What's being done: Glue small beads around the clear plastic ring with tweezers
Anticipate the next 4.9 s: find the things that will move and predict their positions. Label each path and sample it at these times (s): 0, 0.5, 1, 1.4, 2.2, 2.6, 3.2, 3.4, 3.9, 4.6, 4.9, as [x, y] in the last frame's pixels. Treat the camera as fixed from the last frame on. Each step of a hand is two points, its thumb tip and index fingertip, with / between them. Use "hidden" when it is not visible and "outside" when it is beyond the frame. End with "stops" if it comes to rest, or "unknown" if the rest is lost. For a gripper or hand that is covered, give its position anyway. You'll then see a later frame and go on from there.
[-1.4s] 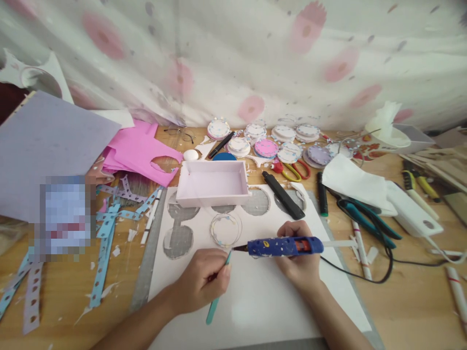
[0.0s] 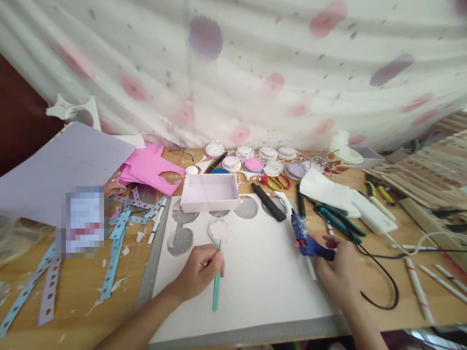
teal tweezers: [217, 277] [244, 276] [267, 248] [267, 246] [258, 253] [256, 255] [253, 261] [254, 260] [256, 258] [254, 259] [257, 258]
left hand: [222, 251]/[219, 280] [237, 244]/[229, 275] [215, 239]/[224, 232] [225, 244]/[234, 229] [226, 244]/[223, 240] stops
right hand: [321, 252]/[325, 240] [237, 261]/[234, 273] [257, 235]/[266, 243] [256, 234]/[265, 241] [244, 247]/[252, 245] [244, 252]/[250, 248] [245, 255]/[247, 254] [245, 254]/[249, 254] [245, 253]/[251, 251] stops

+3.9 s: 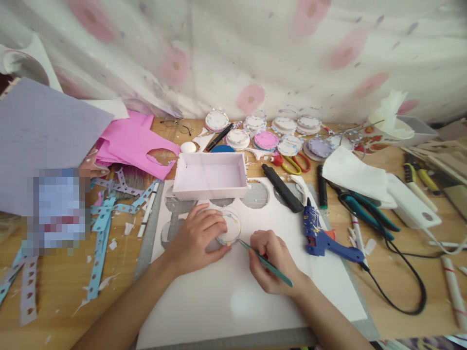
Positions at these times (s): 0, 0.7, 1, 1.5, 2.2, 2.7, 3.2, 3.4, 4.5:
teal tweezers: [267, 263] [264, 264] [269, 263] [267, 264] [300, 251] [300, 250] [279, 236] [302, 236] [230, 199]
clear plastic ring with beads: [228, 227] [229, 226] [229, 226] [228, 227] [226, 231] [220, 242] [223, 238] stops
left hand: [229, 241]/[227, 236] [230, 242]/[227, 236] [229, 243]/[227, 237] [229, 242]/[227, 237] [216, 250]/[235, 241] [216, 252]/[229, 244] [192, 208]/[196, 185] [192, 209]/[199, 197] [195, 218]/[203, 211]
right hand: [252, 254]/[261, 256] [250, 252]/[258, 256] [253, 252]/[262, 255] [253, 253]/[262, 256] [285, 233]/[297, 246] [286, 231]/[296, 242] [270, 229]/[271, 227] [282, 226]/[285, 218] [228, 199]/[231, 200]

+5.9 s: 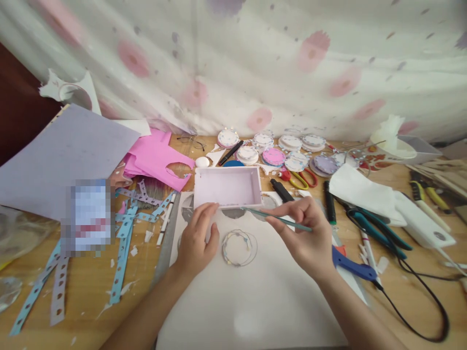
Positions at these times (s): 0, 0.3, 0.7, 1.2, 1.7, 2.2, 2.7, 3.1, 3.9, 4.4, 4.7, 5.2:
teal tweezers: [279, 220] [284, 226] [273, 240] [269, 244] [271, 246] [274, 244] [284, 236] [287, 234] [285, 234] [286, 234] [274, 274] [231, 333]
clear plastic ring with beads: [239, 248] [239, 248] [239, 248] [239, 248] [239, 248] [239, 248] [239, 248] [241, 269] [232, 247] [232, 231] stops
left hand: [213, 224]/[220, 205] [225, 236]/[232, 210] [231, 233]/[235, 232] [231, 231]/[236, 234] [228, 229]/[236, 230] [230, 234]/[236, 230] [226, 228]/[233, 225] [241, 295]/[239, 245] [236, 258]/[240, 231] [238, 245]/[236, 204] [243, 257]/[247, 267] [226, 286]/[227, 316]
right hand: [269, 216]/[300, 224] [276, 221]/[304, 232] [263, 238]/[294, 248] [260, 243]/[288, 258] [262, 243]/[289, 254] [266, 241]/[293, 251] [279, 233]/[304, 246] [280, 230]/[306, 242] [280, 230]/[306, 244] [279, 231]/[306, 248] [277, 276]/[287, 307] [344, 273]/[342, 263]

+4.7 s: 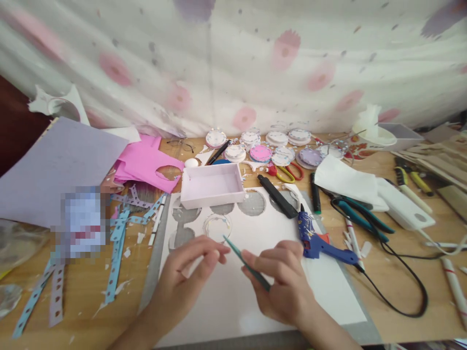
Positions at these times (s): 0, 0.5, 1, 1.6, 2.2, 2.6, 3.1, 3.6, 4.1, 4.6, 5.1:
blue hot glue gun: [314, 244] [314, 247] [318, 240] [275, 237] [277, 247] [275, 246] [276, 247] [277, 248] [277, 248] [276, 251] [337, 250]
teal tweezers: [247, 263] [208, 319] [203, 327] [220, 280] [218, 280] stops
left hand: [218, 250]/[224, 259] [203, 277]/[206, 305] [203, 288]/[203, 317] [224, 256]/[219, 277] [222, 259]/[211, 276] [222, 259]/[210, 276] [222, 260]/[209, 276] [222, 260]/[210, 276] [223, 260]/[209, 278] [223, 260]/[209, 278] [218, 256]/[208, 277]
right hand: [252, 265]/[256, 291] [322, 259]/[319, 250] [325, 250]/[329, 239] [267, 243]/[275, 235] [267, 247]/[276, 238] [266, 247]/[277, 237] [266, 247]/[278, 237] [267, 247]/[278, 237] [266, 247]/[279, 237] [268, 248]/[278, 238] [327, 250]/[340, 240]

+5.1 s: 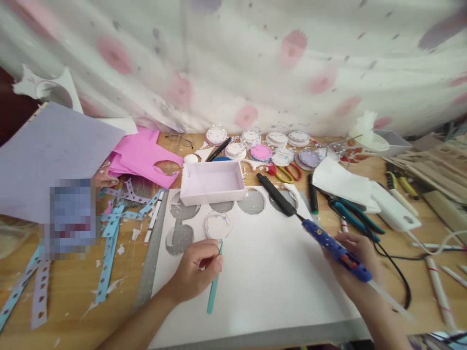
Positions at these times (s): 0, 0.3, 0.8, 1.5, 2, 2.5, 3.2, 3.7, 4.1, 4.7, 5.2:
blue hot glue gun: [334, 249] [328, 239] [324, 239] stops
teal tweezers: [215, 278] [216, 292] [244, 298] [263, 237] [256, 241] [258, 241] [256, 241] stops
left hand: [219, 253]/[208, 275] [218, 261]/[214, 286] [241, 259]/[232, 289] [220, 238]/[224, 234] [220, 237]/[223, 236] [219, 237]/[220, 240] [219, 237]/[220, 240] unknown
right hand: [324, 249]/[337, 240] [334, 256]/[338, 242] [241, 293]/[243, 299] [256, 231]/[263, 238] [246, 238]/[253, 240] [249, 237]/[257, 240] [246, 238]/[254, 239] [247, 238]/[255, 239] [245, 240]/[253, 241] stops

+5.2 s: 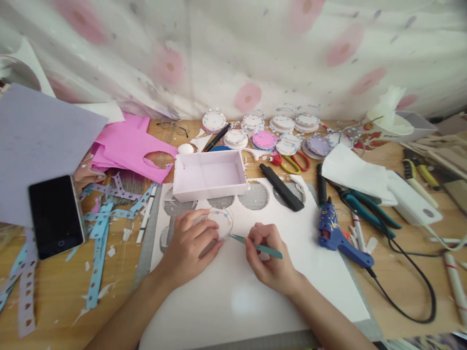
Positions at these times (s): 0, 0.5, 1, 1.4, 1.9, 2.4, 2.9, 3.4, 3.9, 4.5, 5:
teal tweezers: [258, 246] [256, 246] [277, 226] [276, 218] [275, 220] [262, 214] [262, 215] [264, 218] [261, 240] [248, 248] [254, 242]
clear plastic ring with beads: [218, 224] [219, 224] [216, 228] [216, 228] [217, 230] [217, 232] [215, 230] [217, 236] [219, 240] stops
left hand: [218, 238]/[218, 242] [217, 237]/[218, 241] [209, 247]/[212, 230] [219, 253]/[210, 210] [219, 246]/[216, 206] [219, 249]/[216, 203] [216, 253]/[209, 203] [214, 248]/[213, 210] [209, 234]/[215, 229] [207, 230]/[213, 234] [208, 230]/[215, 233]
right hand: [247, 242]/[256, 246] [247, 242]/[256, 246] [272, 218]/[279, 223] [270, 212]/[266, 216] [264, 215]/[264, 213] [252, 210]/[253, 212] [253, 213]/[252, 216] [252, 216]/[253, 217] [246, 238]/[251, 241] [240, 244]/[234, 249] [241, 241]/[244, 244]

